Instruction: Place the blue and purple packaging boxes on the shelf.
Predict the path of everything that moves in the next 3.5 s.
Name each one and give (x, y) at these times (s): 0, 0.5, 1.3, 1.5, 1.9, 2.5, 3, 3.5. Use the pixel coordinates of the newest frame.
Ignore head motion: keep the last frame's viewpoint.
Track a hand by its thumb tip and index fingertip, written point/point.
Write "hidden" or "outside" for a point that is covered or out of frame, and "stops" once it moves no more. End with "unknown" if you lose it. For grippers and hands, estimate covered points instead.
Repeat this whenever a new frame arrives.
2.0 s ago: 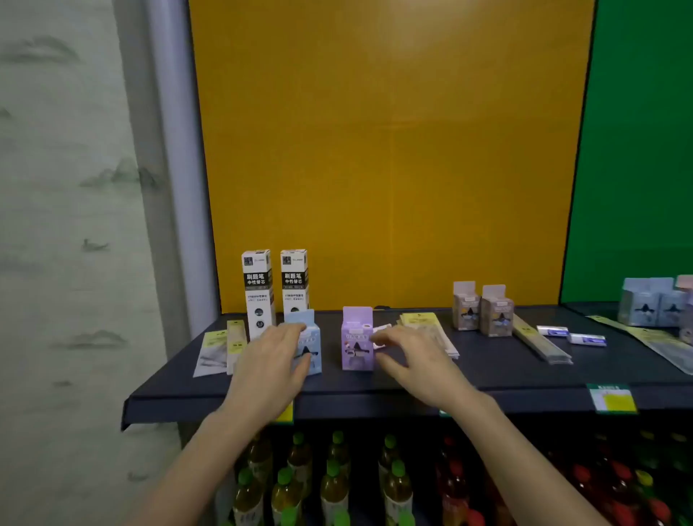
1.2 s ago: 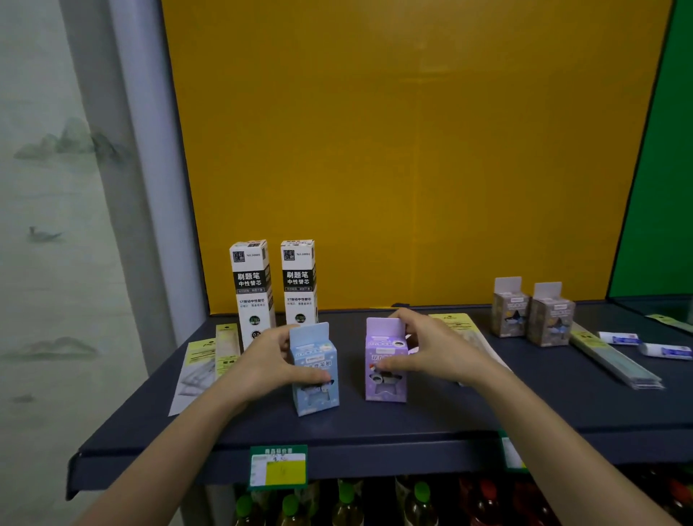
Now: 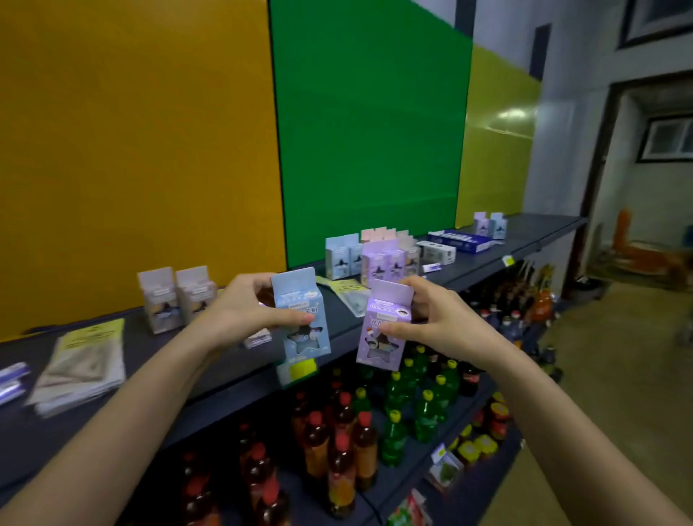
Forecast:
blue star-window box: (302, 318) (379, 277) (355, 226) (351, 226) (352, 242) (353, 254) stops
purple star-window box: (384, 328) (443, 282) (417, 224) (412, 208) (399, 204) (391, 213) (385, 225) (383, 237)
left hand: (314, 319)/(310, 295) (390, 277)/(379, 259) (361, 226)/(355, 214) (355, 225)/(349, 215) (358, 242)/(346, 230) (359, 255)/(349, 241) stops
right hand: (378, 325)/(383, 296) (438, 280)/(434, 256) (417, 224)/(412, 212) (415, 207)/(404, 199) (404, 204)/(393, 196) (395, 212)/(383, 204) (385, 225)/(379, 216) (386, 238)/(378, 232)

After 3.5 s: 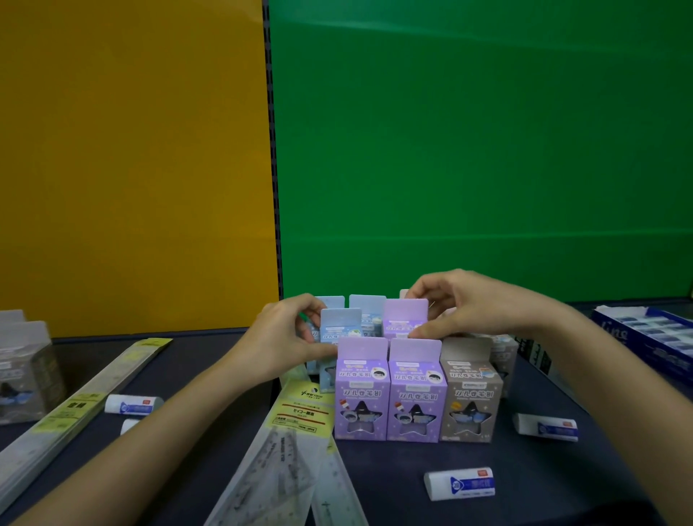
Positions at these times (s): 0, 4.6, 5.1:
blue star-window box: (338, 345) (304, 367) (304, 367)
purple star-window box: (405, 329) (392, 351) (392, 351)

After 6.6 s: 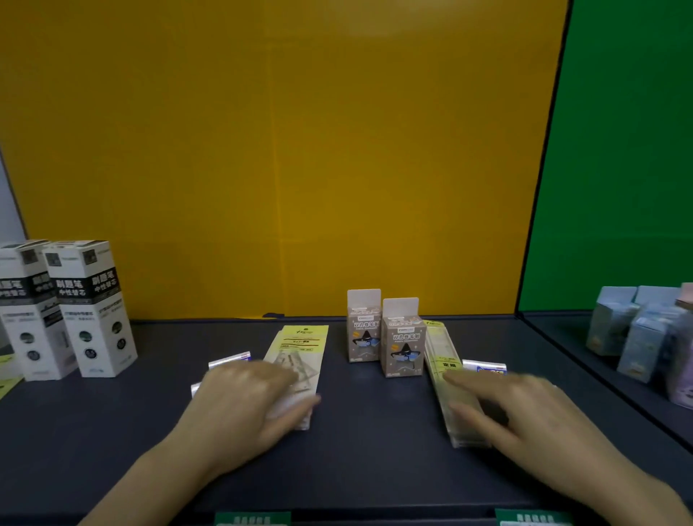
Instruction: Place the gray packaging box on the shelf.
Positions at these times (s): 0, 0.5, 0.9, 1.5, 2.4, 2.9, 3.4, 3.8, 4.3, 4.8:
gray star-window box: (364, 326) (364, 326) (374, 298) outside outside outside outside outside outside outside
gray star-window box: (403, 339) (402, 339) (421, 314) outside outside outside outside outside outside outside
left hand: (314, 388)/(291, 401) (376, 331)/(351, 284) (376, 310)/(371, 280) outside/(677, 254) outside outside outside outside outside outside
right hand: (448, 402)/(429, 373) (400, 343)/(395, 300) (421, 323)/(425, 288) outside outside outside outside outside outside outside

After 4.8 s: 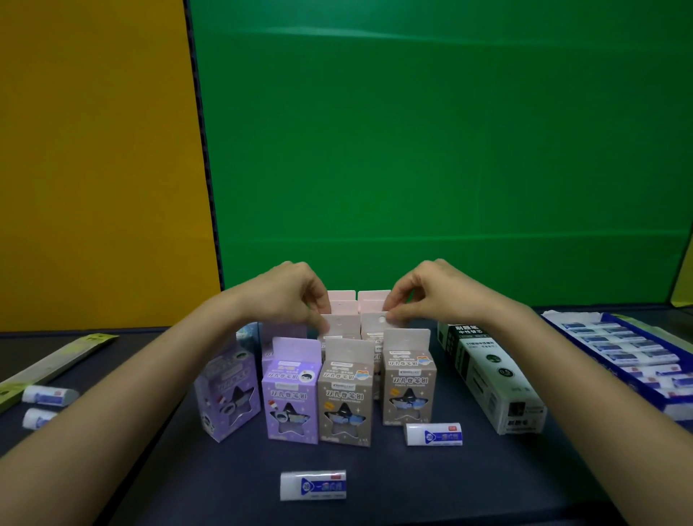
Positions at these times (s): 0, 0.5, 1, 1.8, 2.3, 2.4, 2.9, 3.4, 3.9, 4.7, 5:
blue star-window box: hidden hidden hidden (217, 343) (230, 329) (232, 330) (229, 321) stops
purple star-window box: (279, 334) (279, 334) (279, 334) (279, 334) (279, 334) (279, 334) (279, 334) (267, 366) (263, 372) (274, 378) (274, 378)
purple star-window box: (227, 393) (227, 393) (227, 393) (227, 393) (227, 393) (227, 393) (227, 393) (216, 391) (223, 381) (221, 342) (221, 342)
purple star-window box: (291, 395) (291, 395) (291, 395) (291, 395) (291, 395) (291, 395) (291, 395) (291, 395) (291, 395) (220, 422) (193, 419)
left hand: (333, 328)/(329, 318) (350, 349)/(345, 344) (345, 332)/(339, 324) (228, 324)/(224, 315) (234, 320)/(232, 314) (234, 320)/(232, 314) (224, 300)/(216, 301) (209, 351)/(211, 347) (216, 345)/(220, 336) (183, 343)/(193, 325) (177, 337)/(171, 337)
right hand: (386, 316)/(385, 314) (405, 344)/(406, 343) (391, 335)/(388, 326) (290, 298)/(292, 285) (289, 300)/(291, 296) (288, 302)/(291, 298) (268, 293)/(273, 292) (271, 334)/(270, 327) (253, 330)/(264, 325) (213, 371)/(218, 359) (190, 368)/(194, 353)

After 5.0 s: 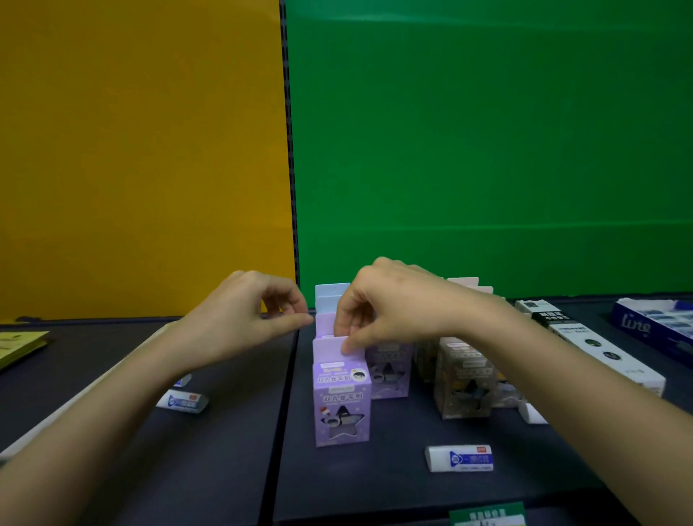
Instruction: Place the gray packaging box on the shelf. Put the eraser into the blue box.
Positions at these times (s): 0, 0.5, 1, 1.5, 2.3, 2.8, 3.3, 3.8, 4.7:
white eraser with blue label: (459, 458) (459, 458) (461, 453) (480, 440) outside outside outside outside outside
white eraser with blue label: (533, 413) (533, 413) (550, 411) (576, 416) outside outside outside outside outside
left hand: (317, 319)/(308, 319) (386, 373)/(375, 364) (514, 472)/(486, 418) (514, 454)/(499, 434) outside outside outside outside outside
right hand: (337, 348)/(334, 335) (472, 309)/(460, 303) (564, 421)/(532, 382) (589, 421)/(563, 404) outside outside outside outside outside

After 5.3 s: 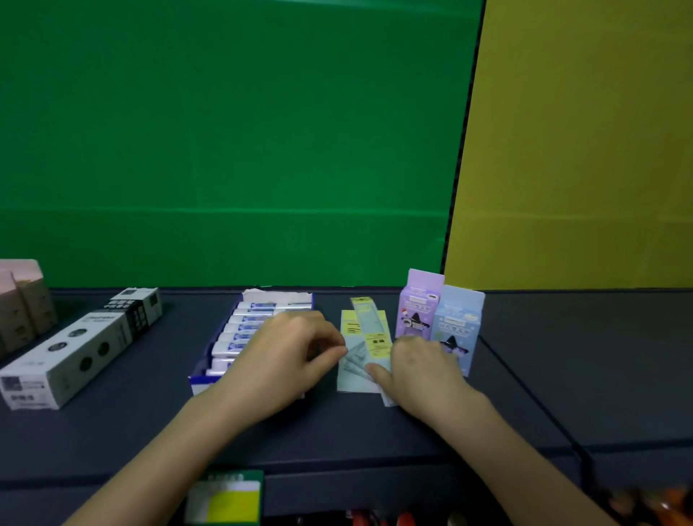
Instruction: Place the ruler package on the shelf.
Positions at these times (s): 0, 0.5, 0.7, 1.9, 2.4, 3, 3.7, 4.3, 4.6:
triangle ruler package: (357, 356) (374, 345) (370, 343) (225, 315) outside hidden outside outside outside
straight ruler package: (377, 345) (420, 308) (465, 286) (363, 318) outside outside outside outside outside
left hand: (349, 342)/(350, 344) (397, 368)/(383, 360) (411, 368)/(354, 335) (238, 334)/(243, 324) outside unknown
right hand: (365, 356)/(398, 346) (436, 319)/(444, 328) (482, 302)/(487, 312) (382, 335)/(363, 350) outside outside outside outside outside

